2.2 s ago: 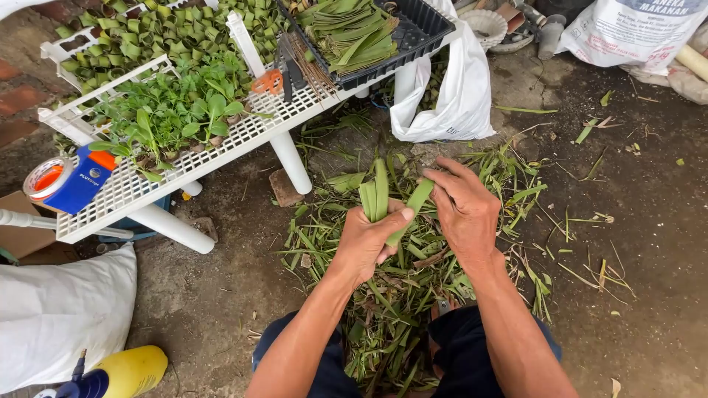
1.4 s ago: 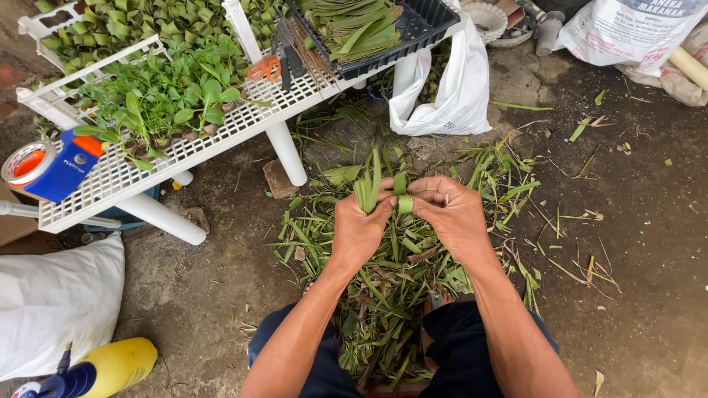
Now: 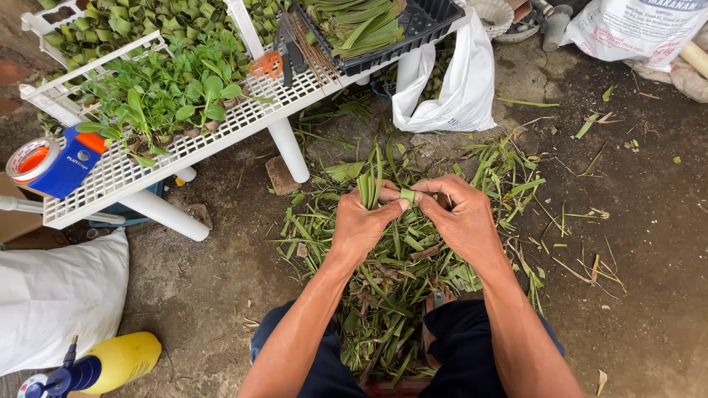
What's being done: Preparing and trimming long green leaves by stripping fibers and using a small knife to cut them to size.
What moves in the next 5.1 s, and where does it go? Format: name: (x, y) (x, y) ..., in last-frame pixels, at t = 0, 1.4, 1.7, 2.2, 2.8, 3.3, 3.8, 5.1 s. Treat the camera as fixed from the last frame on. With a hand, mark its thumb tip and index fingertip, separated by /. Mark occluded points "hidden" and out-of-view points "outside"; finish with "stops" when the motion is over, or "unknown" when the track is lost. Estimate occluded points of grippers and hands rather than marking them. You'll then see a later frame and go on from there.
bunch of green leaf strips: (370, 187) (372, 180) (378, 185) (380, 191) (397, 204) (403, 207) (378, 185) (388, 189)
green leaf strip: (407, 196) (409, 180) (410, 179) (410, 181) (415, 182) (419, 187) (415, 184) (420, 202)
left hand: (409, 204)/(405, 197) (413, 187)/(407, 173) (409, 189)/(406, 176) (404, 193)/(405, 181) (405, 201)/(414, 187) (402, 203)/(420, 190) (413, 194)/(413, 182) (411, 207)/(417, 196)
right hand: (418, 196)/(413, 187) (426, 205)/(419, 184) (425, 205)/(420, 183) (425, 208)/(417, 185) (426, 205)/(416, 187) (428, 204)/(419, 190) (435, 198)/(421, 185) (433, 205)/(422, 200)

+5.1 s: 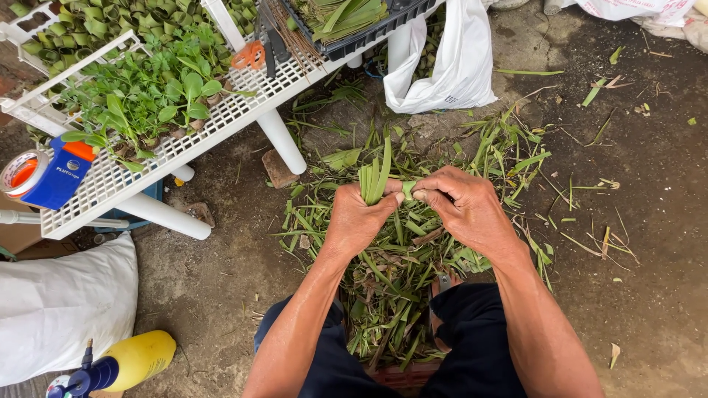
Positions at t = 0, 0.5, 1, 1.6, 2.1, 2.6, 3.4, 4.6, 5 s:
bunch of green leaf strips: (374, 179) (374, 179) (366, 179) (410, 201) (356, 192) outside (370, 181) (363, 186) (366, 186)
green leaf strip: (408, 190) (407, 189) (400, 185) (410, 182) (378, 164) hidden hidden hidden hidden
green leaf strip: hidden hidden hidden hidden hidden hidden (406, 176) (405, 194) (404, 192)
thin brown stick: hidden hidden hidden hidden (424, 174) (407, 178) hidden hidden hidden
left hand: (400, 195)/(405, 184) (397, 197)/(404, 186) (394, 196)/(394, 185) (402, 193)/(407, 192) (374, 177)/(383, 172) outside (401, 193)/(404, 193) (392, 185)/(404, 182) (405, 198)/(402, 193)
right hand: (422, 192)/(410, 187) (415, 191)/(407, 191) (412, 197)/(400, 187) (415, 190)/(411, 193) (437, 165)/(433, 167) (405, 176)/(404, 174) (433, 168)/(441, 134) (415, 192)/(411, 179) (412, 190)/(406, 181)

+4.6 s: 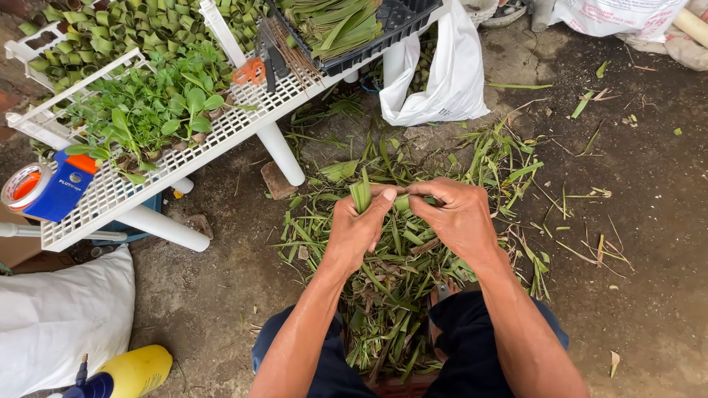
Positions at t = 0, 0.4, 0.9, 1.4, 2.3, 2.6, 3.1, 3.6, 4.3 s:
bunch of green leaf strips: (361, 195) (364, 195) (346, 189) (365, 198) (396, 206) (369, 199) (389, 205) (367, 192) (369, 194)
green leaf strip: (402, 202) (400, 200) (386, 189) (397, 188) (407, 191) (400, 188) (402, 190) (412, 200) (406, 205)
left hand: (389, 193)/(401, 190) (402, 206)/(399, 202) (384, 190)/(380, 180) (390, 195)/(394, 185) (399, 201)/(403, 192) (391, 200)/(401, 193) (392, 198)/(405, 187) (406, 209)/(405, 200) (394, 216)/(400, 205)
right hand: (412, 200)/(407, 187) (408, 197)/(402, 189) (409, 203)/(396, 181) (409, 209)/(404, 190) (412, 213)/(404, 203) (413, 209)/(402, 199) (414, 206)/(403, 198) (427, 205)/(417, 196) (414, 211)/(408, 206)

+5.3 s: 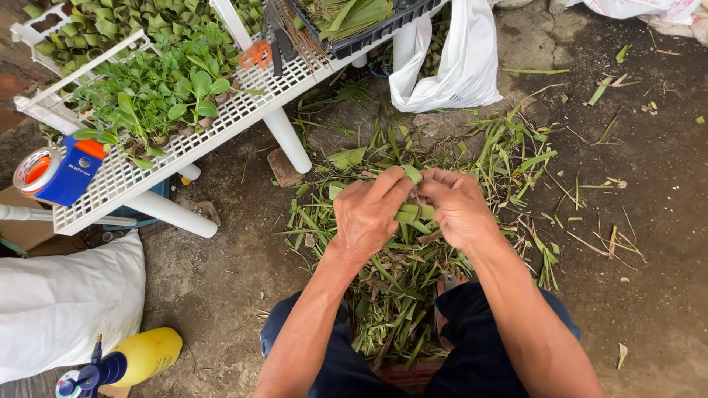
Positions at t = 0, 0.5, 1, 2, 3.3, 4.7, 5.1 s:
bunch of green leaf strips: (412, 213) (408, 210) (353, 183) (357, 161) (362, 178) (371, 172) (389, 184)
green leaf strip: (412, 175) (411, 176) (363, 149) hidden hidden hidden hidden
green leaf strip: hidden hidden hidden (389, 155) (401, 188) (408, 167) (415, 168)
left hand: (401, 183)/(411, 184) (391, 188)/(406, 188) (346, 161)/(364, 161) (387, 169)/(391, 168) (390, 179)/(401, 168) (410, 176)/(405, 166) (408, 177)/(412, 170)
right hand: (415, 190)/(412, 181) (411, 195)/(410, 186) (423, 167)/(416, 162) (418, 153)/(428, 130) (400, 185)/(400, 174) (418, 186)/(416, 168) (421, 184)/(418, 171)

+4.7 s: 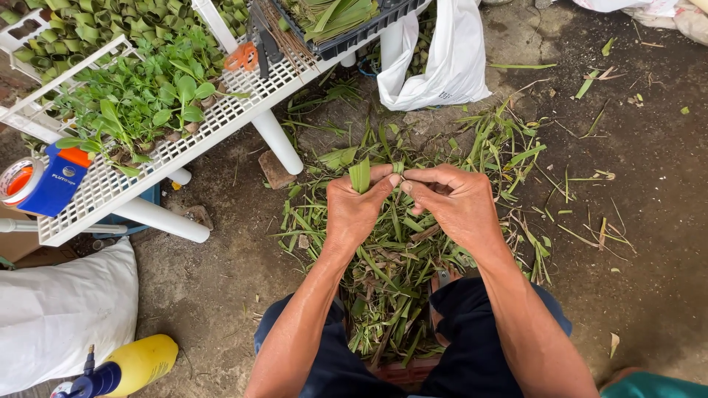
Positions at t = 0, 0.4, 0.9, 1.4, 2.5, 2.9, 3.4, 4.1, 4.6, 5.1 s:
bunch of green leaf strips: (360, 176) (378, 187) (381, 190) (358, 172) (368, 176) (401, 193) (388, 192) (215, 76) outside (349, 150)
green leaf strip: (397, 169) (404, 170) (406, 171) (401, 177) (407, 182) (405, 170) (398, 164) (383, 149) hidden hidden
thin brown stick: (407, 180) (408, 179) hidden hidden hidden hidden hidden hidden (392, 154) (385, 151)
left hand: (399, 178)/(394, 168) (397, 179)/(401, 172) (395, 182)/(405, 175) (397, 182)/(395, 172) (398, 192)/(402, 180) (394, 180)/(405, 173) (390, 177)/(394, 177) (367, 164)/(383, 158) outside (369, 155)/(382, 152)
right hand: (407, 188)/(405, 170) (410, 186)/(407, 173) (408, 186)/(405, 175) (413, 186)/(403, 176) (417, 187)/(407, 182) (416, 180)/(408, 173) (400, 181)/(392, 177) (397, 155)/(391, 151) (395, 156)/(392, 143) (392, 146)/(393, 137)

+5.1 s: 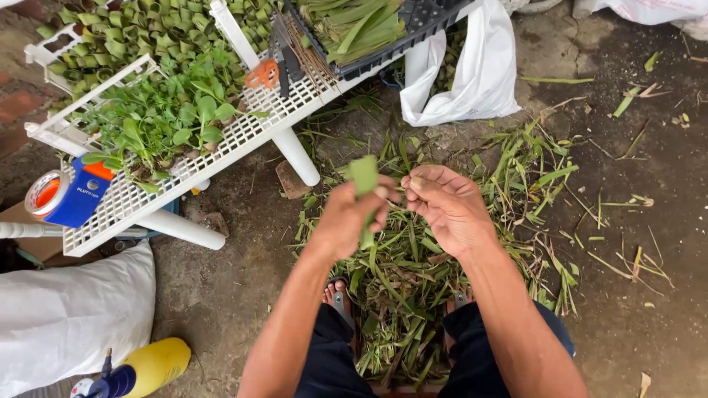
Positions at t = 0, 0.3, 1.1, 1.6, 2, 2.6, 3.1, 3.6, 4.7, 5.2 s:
bunch of green leaf strips: (365, 186) (379, 197) (405, 215) (413, 209) (402, 219) (399, 212) (392, 211) (392, 210) (377, 208) (369, 204)
green leaf strip: hidden hidden hidden (434, 234) (439, 224) (453, 215) (433, 221) (438, 227) (433, 215) (417, 203)
thin brown stick: (403, 188) (417, 198) (459, 215) hidden hidden hidden hidden hidden hidden (433, 209)
left hand: (386, 192)/(399, 188) (407, 203)/(412, 202) (421, 216)/(432, 204) (446, 223)/(444, 225) (442, 228)/(441, 234) (442, 230)/(444, 223) (423, 217)/(428, 199) (429, 219)/(436, 213) (432, 227)/(427, 210) (419, 211)/(413, 196)
right hand: (411, 183)/(411, 173) (420, 201)/(424, 193) (470, 213)/(463, 201) (463, 210)/(466, 195) (469, 204)/(468, 197) (458, 205)/(465, 194) (433, 220)/(437, 216) (440, 221)/(445, 217) (442, 208)/(429, 213) (439, 217)/(430, 210)

